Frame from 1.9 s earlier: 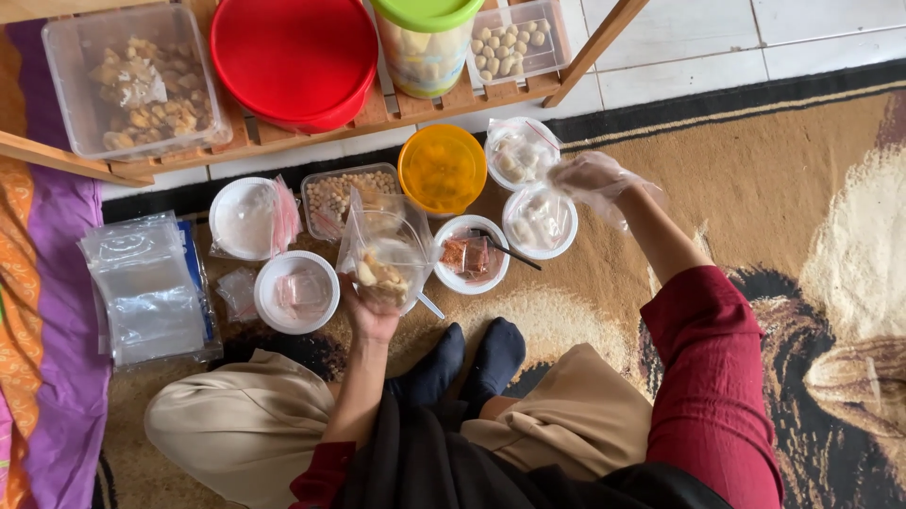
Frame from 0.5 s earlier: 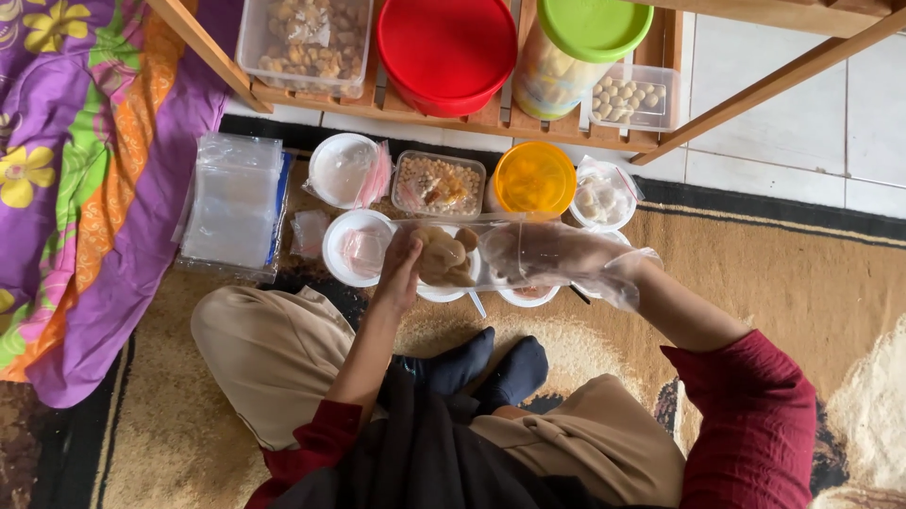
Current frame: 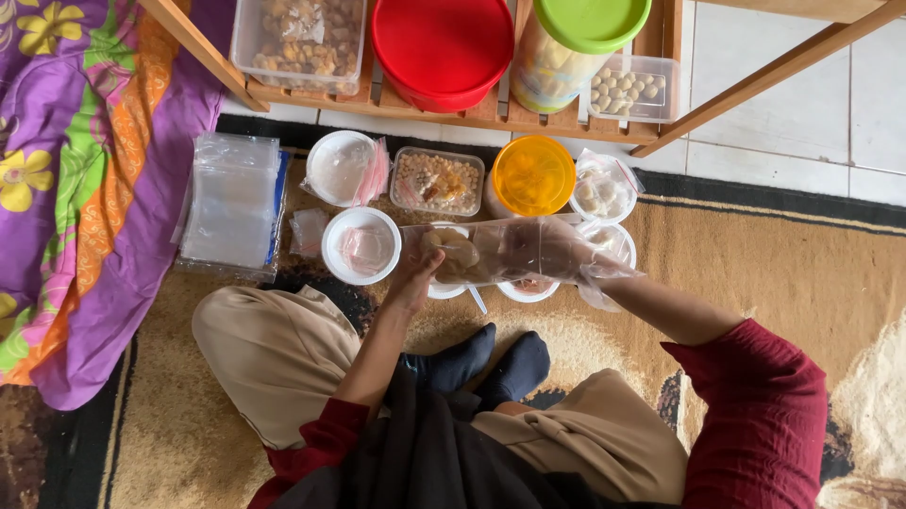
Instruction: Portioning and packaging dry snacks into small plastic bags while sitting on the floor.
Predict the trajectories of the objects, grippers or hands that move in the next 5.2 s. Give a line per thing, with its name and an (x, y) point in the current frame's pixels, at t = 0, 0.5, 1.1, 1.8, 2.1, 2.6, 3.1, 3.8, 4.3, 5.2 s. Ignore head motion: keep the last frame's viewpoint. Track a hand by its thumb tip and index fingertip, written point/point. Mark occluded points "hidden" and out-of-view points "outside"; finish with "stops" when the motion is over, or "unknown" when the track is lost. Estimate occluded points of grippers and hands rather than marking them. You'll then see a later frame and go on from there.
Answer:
clear zip bag of mixed snacks: (474, 252) (472, 247) (468, 248) (461, 236) (411, 225) (330, 240) (343, 241) (429, 234) (387, 249) (401, 226)
small packet of golden crackers: (444, 184) (444, 184) (444, 184) (444, 184) hidden hidden hidden hidden (439, 257) (455, 214)
left hand: (443, 251)/(433, 227) (444, 244)/(436, 222) (451, 253)/(448, 227) (435, 236)/(445, 221) (383, 219)/(402, 218) (289, 245)/(315, 229) (303, 248)/(325, 233) (382, 239)/(412, 229) (387, 261)/(414, 241) (373, 244)/(410, 228)
right hand: (499, 253)/(501, 255) (513, 242)/(500, 247) (509, 239)/(481, 240) (501, 226)/(476, 228) (482, 193)/(444, 199) (449, 190)/(448, 157) (439, 195)/(447, 167) (424, 191)/(423, 187) (452, 252)/(436, 200) (417, 254)/(418, 231)

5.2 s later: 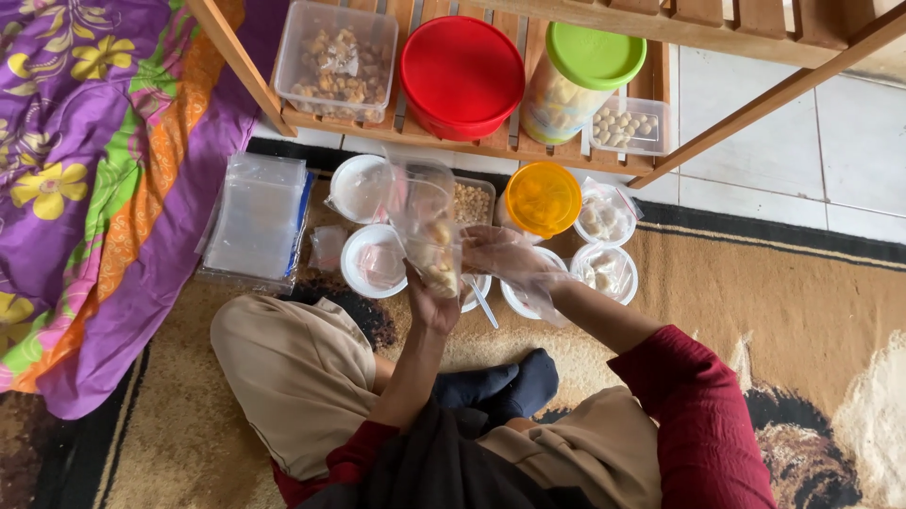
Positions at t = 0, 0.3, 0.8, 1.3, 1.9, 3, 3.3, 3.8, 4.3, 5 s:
clear zip bag of mixed snacks: (429, 232) (426, 229) (447, 237) (460, 247) (467, 251) (455, 247) (465, 253) (445, 237) (337, 245) (366, 241)
small packet of golden crackers: (482, 220) (492, 200) (525, 184) (502, 227) (489, 246) (476, 250) (464, 249) (445, 247) (339, 241) (365, 238)
left hand: (402, 248)/(437, 234) (393, 251)/(411, 239) (401, 259)/(409, 242) (420, 265)/(417, 243) (439, 273)/(424, 247) (427, 257)/(418, 242) (438, 261)/(428, 242) (411, 242)/(422, 241) (327, 264)/(354, 249) (347, 257)/(363, 240)
right hand: (448, 254)/(446, 235) (495, 188)/(496, 155) (516, 195)/(499, 174) (500, 219)/(484, 227) (496, 249)/(482, 243) (521, 216)/(501, 229) (511, 226)/(495, 230) (481, 188)/(445, 190) (449, 208)/(438, 195) (436, 209)/(437, 204)

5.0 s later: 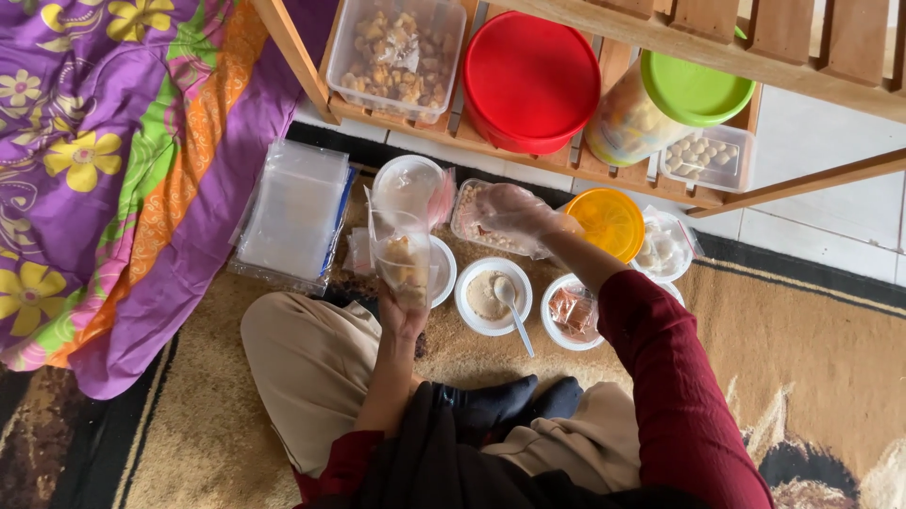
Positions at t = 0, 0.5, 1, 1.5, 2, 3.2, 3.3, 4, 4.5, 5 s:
clear zip bag of mixed snacks: (402, 254) (449, 251) (499, 264) (519, 287) (521, 293) (483, 255) (442, 245) (401, 236) (408, 243) (432, 246)
small packet of golden crackers: (402, 252) (446, 260) (504, 265) hidden hidden hidden hidden hidden hidden hidden
small packet of white puff balls: hidden (546, 187) (572, 256) (567, 328) (557, 328) (481, 274) (446, 263) (408, 250) (414, 253) (446, 251)
red chili powder sachet: hidden hidden hidden (501, 237) (501, 237) hidden hidden hidden hidden (524, 187)
left hand: (381, 270)/(400, 252) (412, 271)/(417, 254) (472, 279)/(455, 253) (495, 285)/(472, 255) (502, 293)/(476, 267) (435, 264)/(432, 251) (408, 253)/(410, 242) (365, 250)/(365, 234) (368, 255)/(369, 243) (397, 261)/(385, 249)
right hand: (478, 225)/(479, 218) (541, 181)/(547, 168) (564, 241)/(561, 232) (583, 321)/(544, 307) (577, 333)/(555, 320) (597, 201)/(587, 200) (565, 190)/(557, 189) (464, 210)/(467, 213) (485, 210)/(494, 212) (538, 183)/(540, 177)

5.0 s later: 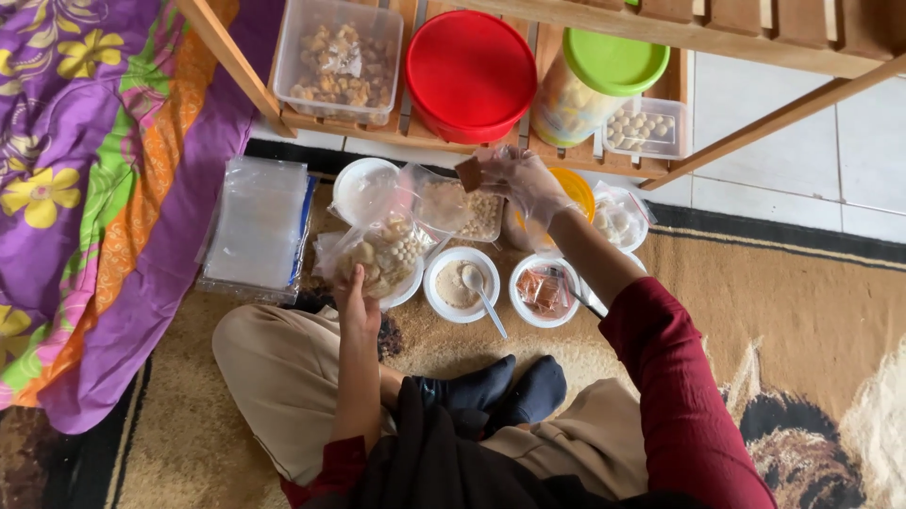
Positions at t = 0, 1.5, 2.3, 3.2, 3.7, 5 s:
clear zip bag of mixed snacks: (392, 243) (460, 268) (476, 263) (476, 270) (473, 268) (367, 236)
small packet of white puff balls: (406, 247) hidden hidden (498, 291) (492, 291) (384, 247)
red chili powder sachet: (469, 174) (482, 260) (486, 263) (479, 262) (484, 262) (362, 235)
left hand: (358, 261)/(346, 251) (441, 278)/(415, 251) (459, 277)/(437, 248) (453, 275)/(437, 246) (450, 276)/(431, 247) (335, 252)/(324, 239)
right hand: (480, 168)/(482, 162) (524, 255)/(507, 242) (502, 250)/(485, 241) (524, 262)/(513, 261) (538, 250)/(511, 236) (449, 212)/(439, 194)

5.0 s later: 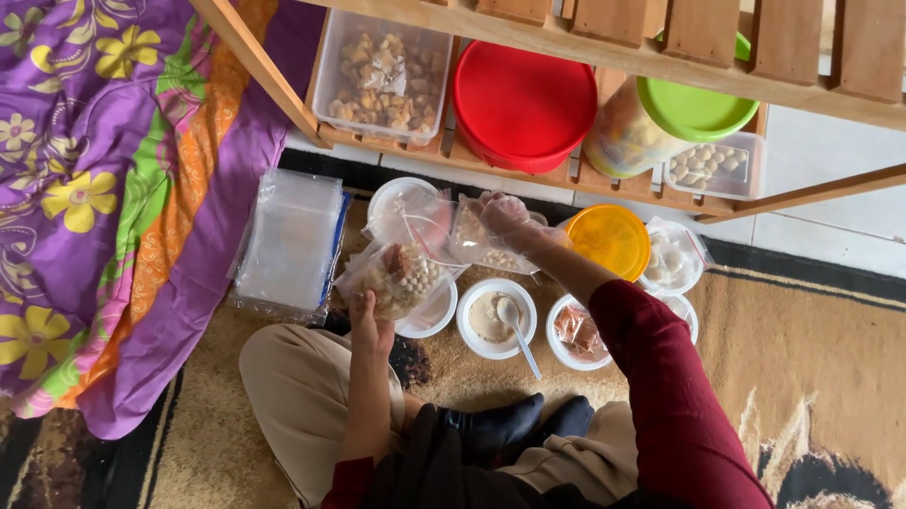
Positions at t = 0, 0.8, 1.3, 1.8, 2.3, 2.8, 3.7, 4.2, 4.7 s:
clear zip bag of mixed snacks: (401, 264) (407, 268) (407, 275) (470, 290) (480, 315) (480, 323) (482, 324) (489, 318) (493, 318)
small packet of white puff balls: (418, 277) (420, 274) (419, 284) (483, 299) (506, 324) (506, 331) (510, 333) (516, 327) (517, 328)
red chili powder sachet: (395, 260) (395, 261) (392, 270) (457, 284) (484, 306) (486, 314) (490, 316) (501, 308) (504, 309)
beige seasoning sachet: hidden hidden (530, 248) (584, 277) (555, 327) (559, 352) (560, 333) (567, 313) (567, 320)
left hand: (368, 282)/(357, 265) (369, 287)/(364, 266) (370, 296)/(378, 278) (422, 311)/(411, 292) (447, 331)/(431, 304) (453, 337)/(437, 307) (457, 336)/(434, 301) (464, 327)/(446, 302) (462, 328)/(442, 298)
right hand: (485, 231)/(476, 212) (471, 215)/(470, 208) (540, 235)/(533, 231) (618, 270)/(607, 256) (584, 321)/(574, 314) (580, 336)/(565, 323) (586, 313)/(574, 313) (589, 308)/(583, 286) (568, 322)/(557, 301)

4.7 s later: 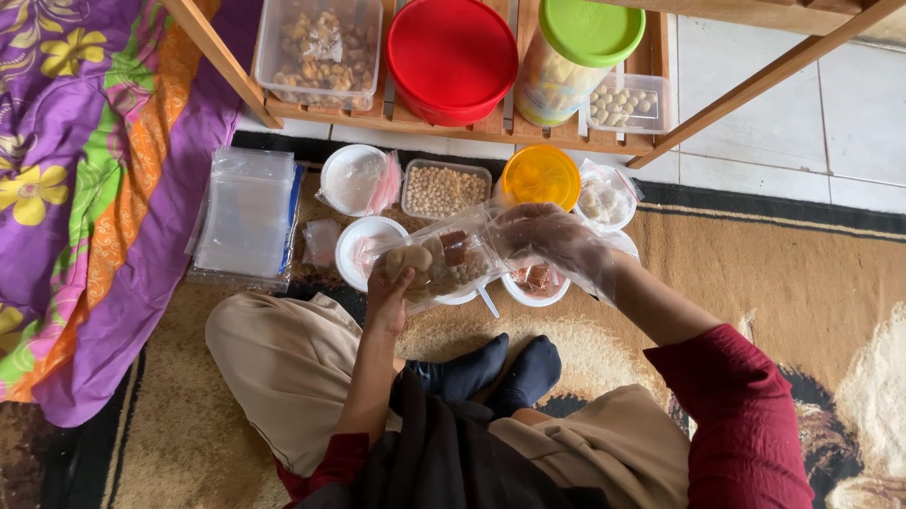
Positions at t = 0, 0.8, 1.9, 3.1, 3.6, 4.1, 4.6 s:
clear zip bag of mixed snacks: (444, 257) (444, 259) (443, 260) (445, 264) (444, 263) (446, 256) (439, 239)
small packet of white puff balls: (469, 264) (467, 270) (465, 272) hidden hidden hidden (450, 245)
red chili powder sachet: (454, 247) (453, 250) (449, 247) hidden hidden hidden (421, 231)
beige seasoning sachet: (504, 233) (506, 239) (481, 244) (454, 253) hidden hidden hidden
right hand: (504, 233)/(494, 219) (501, 244)/(507, 242) (494, 240)/(498, 239) (483, 240)/(472, 235) (469, 227)/(456, 222) (490, 218)/(470, 217) (484, 210)/(486, 183)

